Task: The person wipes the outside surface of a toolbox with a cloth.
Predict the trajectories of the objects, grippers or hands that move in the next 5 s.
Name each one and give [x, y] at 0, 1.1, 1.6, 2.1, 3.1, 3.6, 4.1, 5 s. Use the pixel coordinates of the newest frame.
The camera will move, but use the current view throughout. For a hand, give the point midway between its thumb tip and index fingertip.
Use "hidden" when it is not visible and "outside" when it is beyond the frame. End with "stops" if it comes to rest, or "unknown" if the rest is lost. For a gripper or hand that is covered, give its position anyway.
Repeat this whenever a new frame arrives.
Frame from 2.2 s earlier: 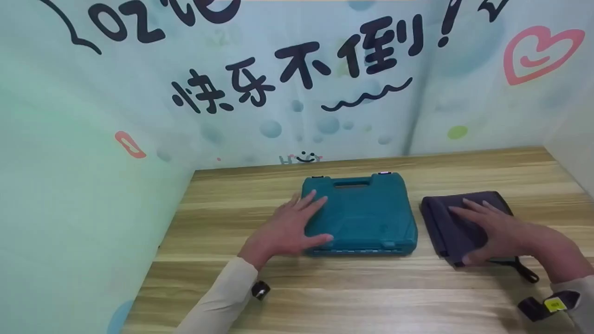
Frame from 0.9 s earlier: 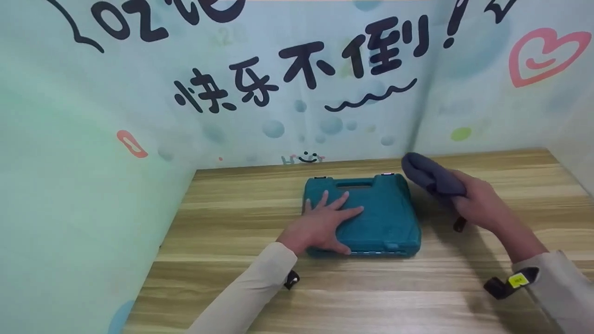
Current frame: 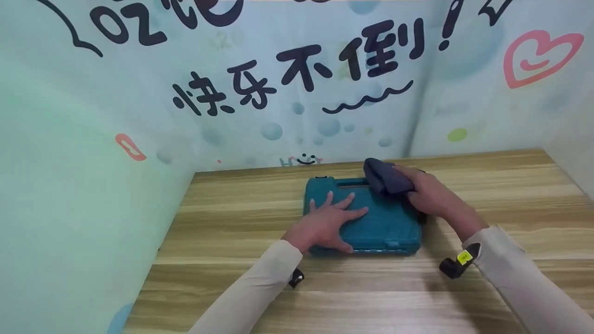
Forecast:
dark purple-gray cloth: [392, 181] [395, 177] [397, 183] [396, 188] [391, 190] [373, 190] [365, 190] [350, 188]
right hand: [399, 173] [397, 176] [396, 181] [392, 191] [387, 194] [365, 194] [357, 195] [340, 194]

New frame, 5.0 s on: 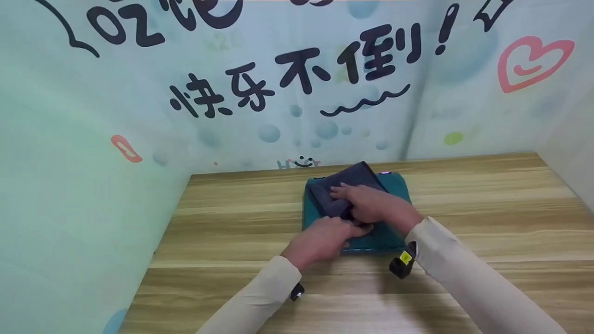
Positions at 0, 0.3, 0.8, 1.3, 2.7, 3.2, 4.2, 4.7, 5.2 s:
dark purple-gray cloth: [348, 190] [344, 190] [339, 189] [334, 187] [334, 198] [334, 198] [335, 200] stops
left hand: [360, 232] [359, 232] [360, 231] [359, 230] [359, 231] [358, 232] [351, 235] [319, 224] [309, 181]
right hand: [338, 196] [336, 195] [331, 193] [326, 187] [329, 200] [329, 202] stops

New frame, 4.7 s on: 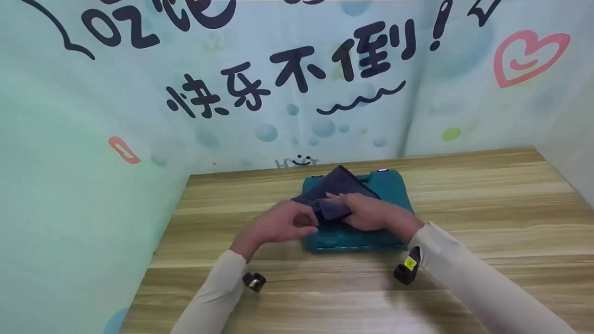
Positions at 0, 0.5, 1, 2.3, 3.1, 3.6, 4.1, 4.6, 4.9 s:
dark purple-gray cloth: [334, 198] [335, 200] [336, 200] [333, 220] [339, 225] [351, 224] [352, 223] [360, 215] [366, 207]
left hand: [316, 222] [306, 179] [312, 180] [314, 186] [313, 191] [315, 197] [320, 202] [325, 209] unknown
right hand: [328, 204] [328, 203] [328, 204] [331, 225] [345, 229] [357, 228] [358, 227] [359, 217] [361, 209]

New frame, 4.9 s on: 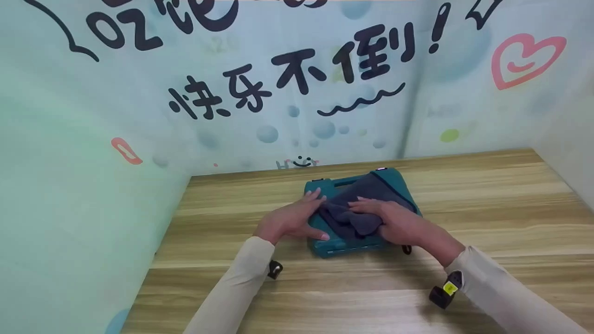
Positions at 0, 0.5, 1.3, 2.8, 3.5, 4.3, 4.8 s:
dark purple-gray cloth: [366, 208] [375, 190] [382, 181] [383, 212] [394, 197] [410, 170] [404, 167]
right hand: [362, 209] [369, 190] [376, 180] [380, 214] [405, 194] [413, 175] [407, 173]

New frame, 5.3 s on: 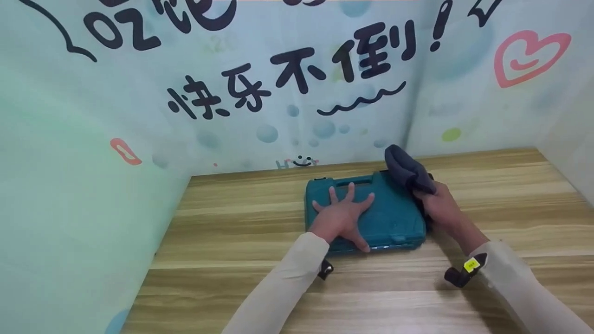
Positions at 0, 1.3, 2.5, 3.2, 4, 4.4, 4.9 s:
dark purple-gray cloth: [409, 175] [423, 201] [413, 179] [409, 175] [420, 196] [424, 204] [429, 213]
right hand: [412, 183] [425, 215] [415, 188] [412, 184] [423, 210] [426, 222] [428, 234]

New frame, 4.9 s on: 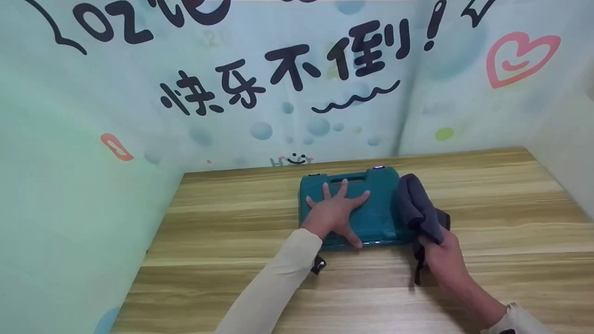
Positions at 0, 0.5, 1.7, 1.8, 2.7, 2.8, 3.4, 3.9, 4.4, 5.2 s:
teal plastic toolbox: [356, 209] [356, 208] [358, 208] [359, 208] [359, 219] [359, 219] [361, 221] [363, 221] [366, 220] [369, 219]
dark purple-gray cloth: [420, 211] [424, 203] [430, 194] [431, 193] [433, 191] [433, 191] [428, 191] [427, 190] [427, 192] [420, 195]
right hand: [419, 232] [424, 215] [428, 199] [428, 198] [430, 195] [430, 195] [426, 195] [425, 196] [425, 197] [421, 201]

